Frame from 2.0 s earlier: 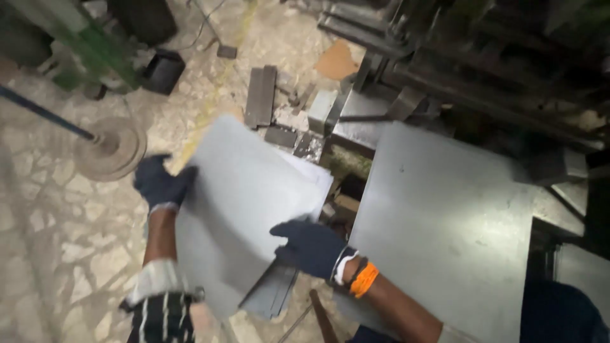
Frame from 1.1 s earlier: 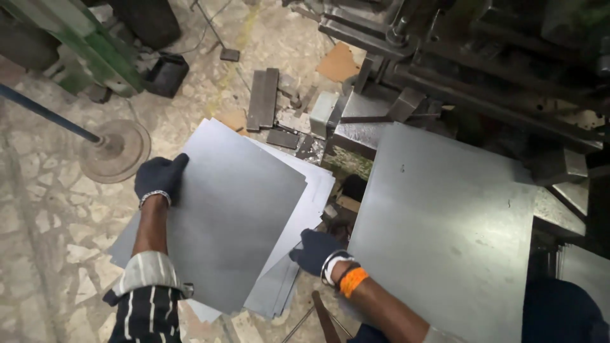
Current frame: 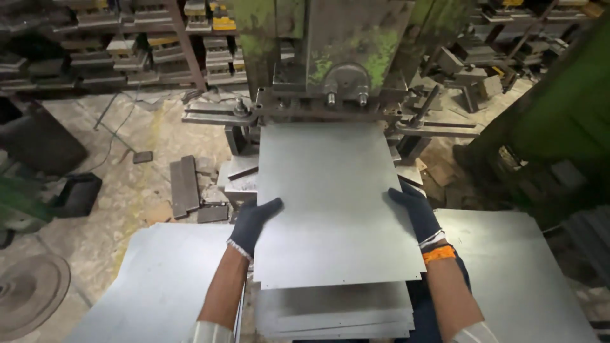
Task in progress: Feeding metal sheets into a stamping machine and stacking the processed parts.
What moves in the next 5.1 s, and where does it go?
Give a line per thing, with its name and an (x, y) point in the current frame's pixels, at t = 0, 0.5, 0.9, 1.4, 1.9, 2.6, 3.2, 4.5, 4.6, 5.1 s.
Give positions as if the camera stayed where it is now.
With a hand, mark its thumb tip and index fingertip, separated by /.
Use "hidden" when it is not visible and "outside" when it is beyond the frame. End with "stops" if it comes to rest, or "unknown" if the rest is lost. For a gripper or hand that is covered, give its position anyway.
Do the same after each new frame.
grey metal sheet: (332, 202) (334, 162) (333, 163) (335, 163) (337, 165) (334, 239) (334, 239) hidden hidden hidden
grey metal sheet: (162, 291) (162, 291) (162, 291) (162, 291) (162, 291) (162, 291) (182, 302) (315, 227) (328, 215) (350, 193)
left hand: (282, 206)/(272, 196) (281, 153)/(269, 154) (283, 153)/(271, 156) (285, 148)/(270, 151) (279, 146)/(267, 147) (236, 189)/(224, 178) (173, 278)/(124, 280) (246, 219)/(240, 203) (259, 208)/(252, 195) (276, 181)/(268, 174)
right hand: (386, 190)/(394, 177) (376, 147)/(384, 140) (379, 148)/(385, 143) (376, 146)/(382, 141) (378, 147)/(384, 139) (371, 193)/(381, 176) (219, 268)/(211, 253) (371, 203)/(380, 190) (383, 207)/(389, 191) (402, 178)/(405, 166)

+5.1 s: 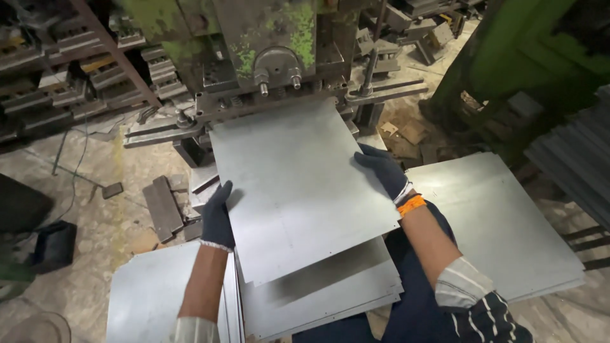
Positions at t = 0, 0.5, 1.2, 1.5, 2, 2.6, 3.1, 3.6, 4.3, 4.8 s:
grey metal sheet: (297, 186) (297, 169) (297, 169) (298, 170) (300, 174) (307, 204) (324, 234) (341, 224) stops
grey metal sheet: (160, 300) (160, 300) (160, 300) (160, 300) (160, 300) (160, 300) (160, 300) (160, 300) outside (178, 286)
left hand: (229, 188)/(223, 182) (243, 163)/(232, 159) (246, 159)/(233, 158) (241, 160)/(229, 161) (242, 161)/(229, 162) (241, 220)/(230, 213) (238, 254)/(232, 250) (140, 282)/(133, 273) (75, 339)/outside (114, 302)/(112, 291)
right hand: (352, 155)/(355, 142) (343, 135)/(348, 123) (342, 134)/(346, 125) (341, 134)/(344, 125) (342, 135)/(346, 126) (348, 186)/(350, 173) (321, 208)/(325, 191) (171, 318)/(179, 295) (191, 301)/(214, 277) (217, 246)/(244, 220)

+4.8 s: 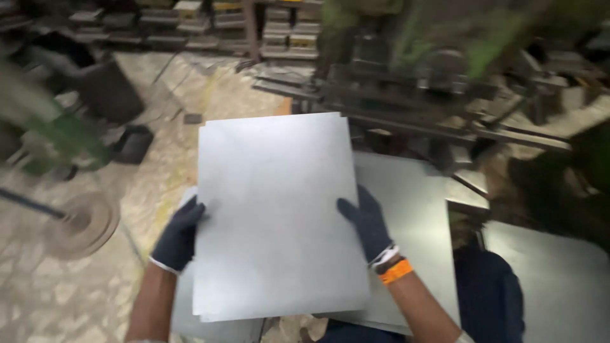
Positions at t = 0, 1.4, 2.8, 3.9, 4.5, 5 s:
grey metal sheet: (278, 217) (388, 160) (398, 178) (390, 230) stops
grey metal sheet: (195, 310) (195, 310) (195, 310) (229, 255) (214, 247) (356, 214)
left hand: (201, 207)/(196, 197) (339, 146)/(342, 139) (367, 156)/(343, 147) (201, 225)/(168, 226) (156, 216)/(147, 240) (300, 210)/(291, 200)
right hand: (326, 197)/(348, 185) (458, 143)/(462, 142) (458, 171)/(464, 162) (274, 237)/(268, 225) (276, 226)/(288, 194) (417, 198)/(430, 182)

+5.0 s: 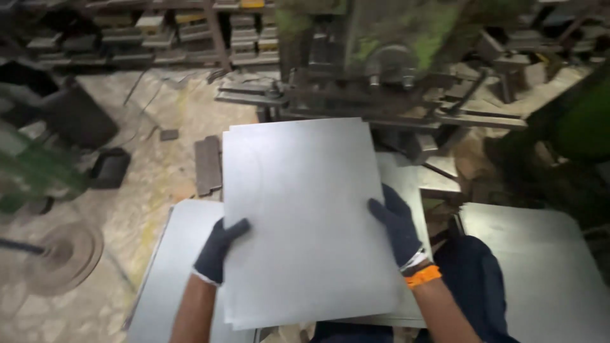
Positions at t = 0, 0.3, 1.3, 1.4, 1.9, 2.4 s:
grey metal sheet: (305, 221) (375, 190) (375, 157) (373, 157) (370, 163) (375, 178)
left hand: (252, 223)/(247, 213) (323, 182)/(310, 177) (341, 136)/(308, 138) (333, 134)/(308, 137) (327, 136)/(301, 137) (329, 163)/(312, 157)
right hand: (361, 199)/(377, 182) (428, 182)/(435, 166) (423, 137)/(428, 131) (423, 139)/(428, 134) (420, 139)/(424, 133) (423, 170)/(430, 155)

